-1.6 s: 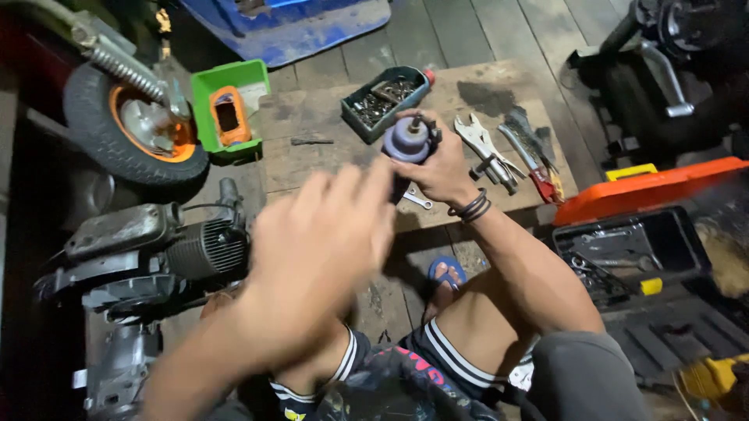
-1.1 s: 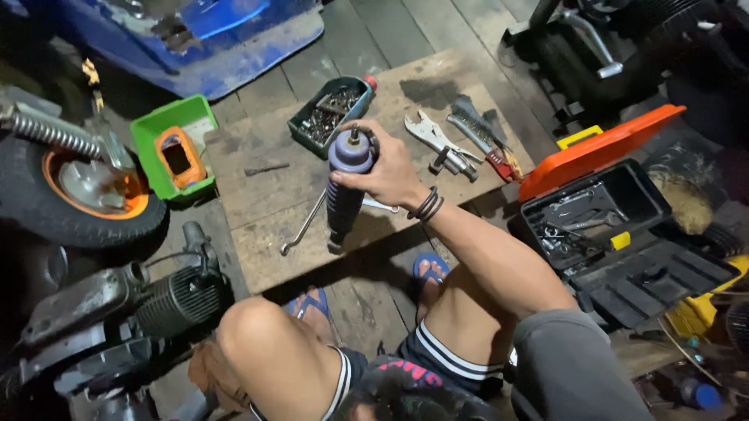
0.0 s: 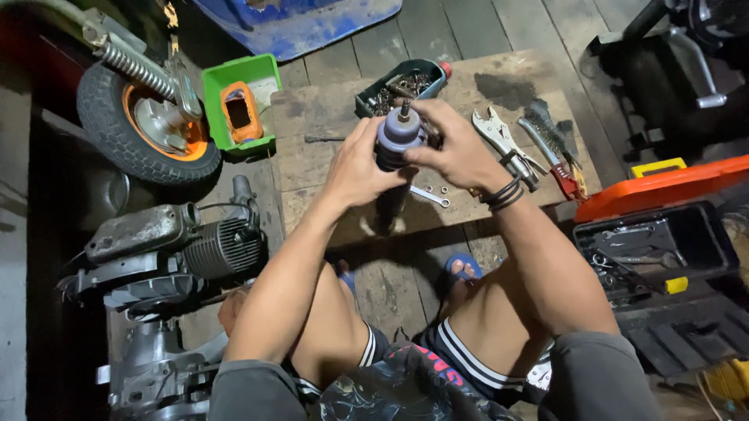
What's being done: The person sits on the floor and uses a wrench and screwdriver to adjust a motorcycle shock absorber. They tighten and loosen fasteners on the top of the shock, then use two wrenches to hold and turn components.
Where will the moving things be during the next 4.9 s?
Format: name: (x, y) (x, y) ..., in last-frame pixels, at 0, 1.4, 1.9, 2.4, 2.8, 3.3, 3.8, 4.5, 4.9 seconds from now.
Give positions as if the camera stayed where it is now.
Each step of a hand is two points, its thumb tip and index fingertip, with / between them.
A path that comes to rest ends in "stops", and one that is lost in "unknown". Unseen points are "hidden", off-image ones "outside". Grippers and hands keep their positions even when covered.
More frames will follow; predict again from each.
black shock absorber with purple top: (397, 158) (364, 144) (354, 151) (360, 159) (376, 163) (390, 164) (398, 170) stops
long double ring wrench: hidden hidden hidden hidden (446, 78) (425, 170) (432, 180) (440, 213) (451, 171)
open-end wrench: hidden hidden hidden hidden hidden (484, 177) (492, 164) (480, 179) (511, 160)
left hand: (407, 177)/(395, 123) (392, 163)/(359, 109) (379, 168)/(352, 119) (386, 177)/(361, 130) (397, 181)/(375, 137) (405, 182)/(391, 136) (412, 190)/(398, 141) stops
right hand: (400, 150)/(402, 102) (416, 173)/(420, 165) (366, 159)/(374, 153) (379, 153)/(384, 143) (471, 77)/(472, 71) (466, 187)/(446, 156) (469, 180)/(454, 177) (458, 195)/(452, 204) (484, 176)/(486, 187)

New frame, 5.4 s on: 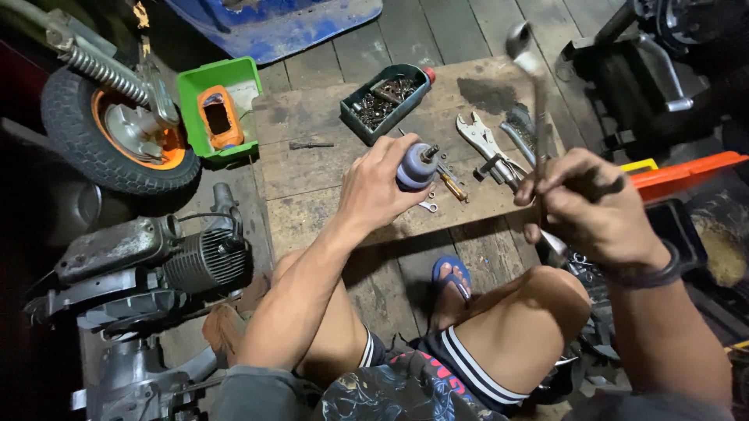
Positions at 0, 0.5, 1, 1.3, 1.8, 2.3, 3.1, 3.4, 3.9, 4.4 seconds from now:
black shock absorber with purple top: (417, 166) (413, 166) (422, 167) (426, 166) (422, 164) (422, 166) (415, 156) (406, 156) (404, 163) (394, 168)
long double ring wrench: (541, 140) (504, 209) (503, 202) (508, 191) (516, 173) (484, 196) (492, 212) (480, 207) (457, 223) (432, 233)
open-end wrench: (603, 187) (548, 198) (547, 196) (555, 192) hidden hidden (530, 226) (519, 219) (487, 224) (472, 208)
left hand: (430, 190)/(417, 140) (430, 187)/(415, 138) (433, 185)/(432, 130) (436, 181)/(435, 130) (434, 178)/(427, 128) (435, 178)/(433, 127) (428, 176)/(414, 128) (421, 176)/(408, 125) (420, 173)/(415, 125) (411, 174)/(405, 134)
right hand: (550, 198)/(550, 182) (518, 216)/(489, 182) (520, 207)/(490, 181) (530, 207)/(503, 183) (540, 201)/(519, 170) (504, 226)/(487, 197) (511, 231)/(486, 198) (493, 219)/(456, 200) (459, 232)/(430, 191) (442, 201)/(423, 199)

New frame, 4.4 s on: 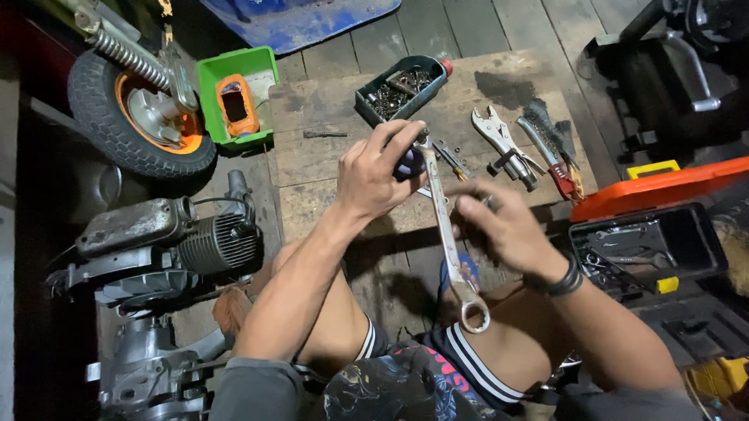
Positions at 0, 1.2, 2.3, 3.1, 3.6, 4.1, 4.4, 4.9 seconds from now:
black shock absorber with purple top: (408, 161) (372, 148) (388, 163) (388, 166) (388, 165) (381, 166) (376, 161) (367, 156)
long double ring wrench: (445, 228) (342, 224) (367, 231) (370, 232) (367, 232) (359, 234) (349, 222) (304, 156)
open-end wrench: (487, 203) hidden hidden hidden hidden hidden hidden (442, 81)
left hand: (425, 168)/(421, 127) (387, 169)/(376, 120) (405, 178)/(398, 127) (404, 179)/(399, 128) (405, 177)/(399, 130) (398, 177)/(390, 129) (396, 174)/(389, 122) (382, 150)/(386, 105)
right hand: (457, 195)/(437, 193) (435, 172)/(439, 167) (409, 142)/(400, 123) (407, 144)/(415, 124) (411, 149)/(406, 108) (383, 153)/(408, 114) (383, 132)/(401, 117) (376, 102)/(406, 90)

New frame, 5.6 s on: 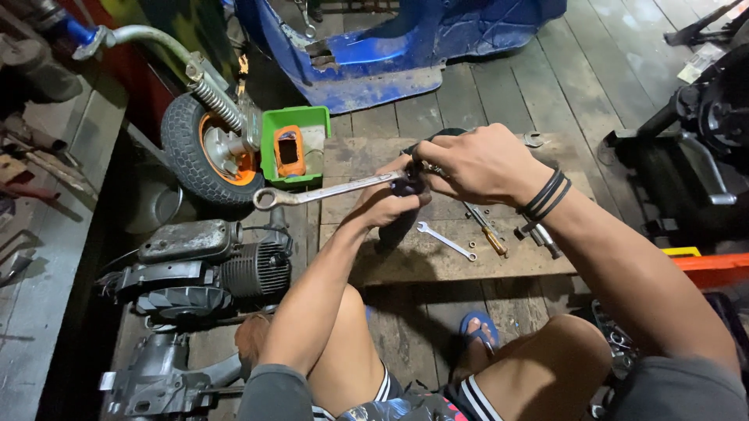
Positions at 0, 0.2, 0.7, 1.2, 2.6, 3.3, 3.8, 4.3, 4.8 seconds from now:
black shock absorber with purple top: (400, 208) (399, 212) (396, 204) (390, 208) (392, 199) (394, 201) (390, 196) (387, 200) (386, 204)
long double ring wrench: (337, 189) (337, 190) (329, 182) (315, 175) (315, 166) (320, 166) (317, 158) stops
open-end wrench: (482, 152) (473, 151) (468, 152) hidden hidden hidden hidden hidden (441, 158)
left hand: (426, 201)/(426, 173) (430, 200)/(430, 171) (420, 201)/(402, 146) (370, 175)/(374, 171) (377, 167)/(376, 163) (381, 166)/(379, 163) (371, 161)/(369, 157) (366, 162)/(364, 157) (363, 165)/(362, 161)
right hand: (432, 174)/(430, 154) (426, 175)/(428, 161) (420, 173)/(423, 158) (395, 181)/(414, 173) (401, 171)/(404, 157) (402, 169)/(408, 159) (449, 158)/(448, 171) (416, 190)/(432, 184) (414, 171)/(414, 157)

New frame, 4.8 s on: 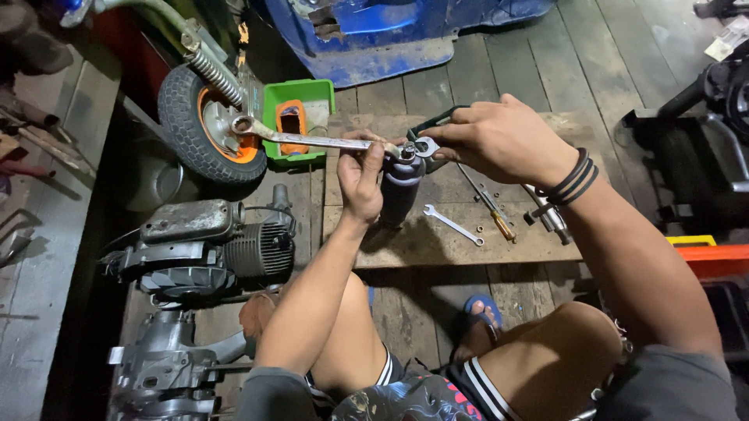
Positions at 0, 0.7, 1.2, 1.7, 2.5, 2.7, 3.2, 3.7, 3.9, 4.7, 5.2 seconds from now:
black shock absorber with purple top: (400, 187) (403, 191) (406, 191) (409, 197) (417, 197) (418, 196) (415, 189) (409, 179) (408, 181) (424, 198) (423, 196)
long double ring wrench: (322, 141) (331, 134) (334, 134) (346, 126) (364, 117) (364, 115) (348, 118) (334, 127) (336, 118) (381, 108) (380, 106)
open-end wrench: (462, 138) (452, 109) (448, 129) (446, 124) (441, 121) (443, 121) (471, 153) (486, 189) (487, 148) (495, 175) (487, 175)
left hand: (377, 145)/(374, 140) (383, 150)/(386, 142) (389, 151)/(391, 145) (396, 155)/(399, 147) (407, 159)/(412, 150) (408, 159)/(411, 149) (408, 144)/(402, 135) (392, 131)/(382, 125) (389, 133)/(385, 127) (420, 154)/(422, 143) (419, 152)/(421, 144)
right hand: (433, 152)/(432, 136) (451, 141)/(414, 128) (450, 142)/(419, 130) (457, 148)/(414, 140) (457, 153)/(422, 152) (457, 154)/(422, 151) (472, 158)/(474, 139) (458, 194)/(452, 176) (478, 159)/(468, 137) (477, 176)/(474, 167) (470, 176)/(467, 169)

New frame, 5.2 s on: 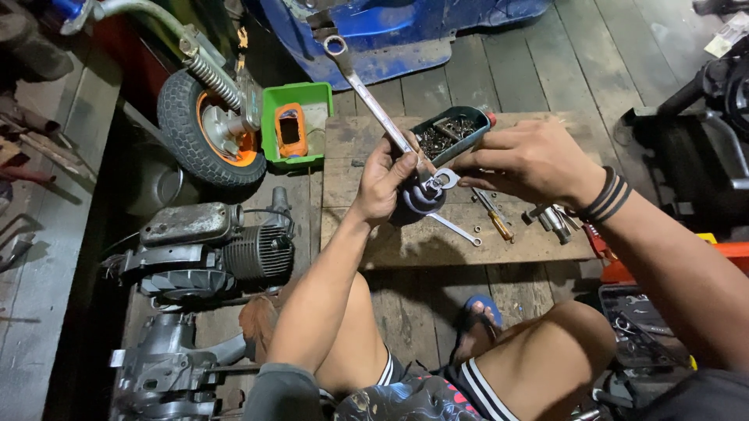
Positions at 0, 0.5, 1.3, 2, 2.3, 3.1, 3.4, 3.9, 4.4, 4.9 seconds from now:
long double ring wrench: (376, 108) (379, 107) (387, 110) (379, 109) (352, 114) (357, 117) (369, 114) (368, 120) (361, 120) (355, 123)
open-end wrench: (482, 175) (481, 181) (479, 189) (474, 183) (473, 173) (511, 130) (478, 166) (475, 165) (472, 165) (474, 157)
left hand: (414, 153)/(416, 145) (413, 153)/(417, 146) (418, 159)/(421, 151) (415, 154)/(417, 146) (404, 137)/(399, 130) (413, 138)/(408, 130) (424, 143)/(419, 135) (426, 146)/(420, 137) (417, 142)/(411, 135) (412, 142)/(405, 135)
right hand: (465, 176)/(462, 169) (461, 186)/(462, 177) (451, 196)/(461, 184) (459, 195)/(462, 175) (498, 201)/(490, 181) (492, 134)/(486, 123) (460, 172)/(451, 156) (448, 172)/(456, 156) (441, 167)/(442, 150) (439, 157)/(449, 151)

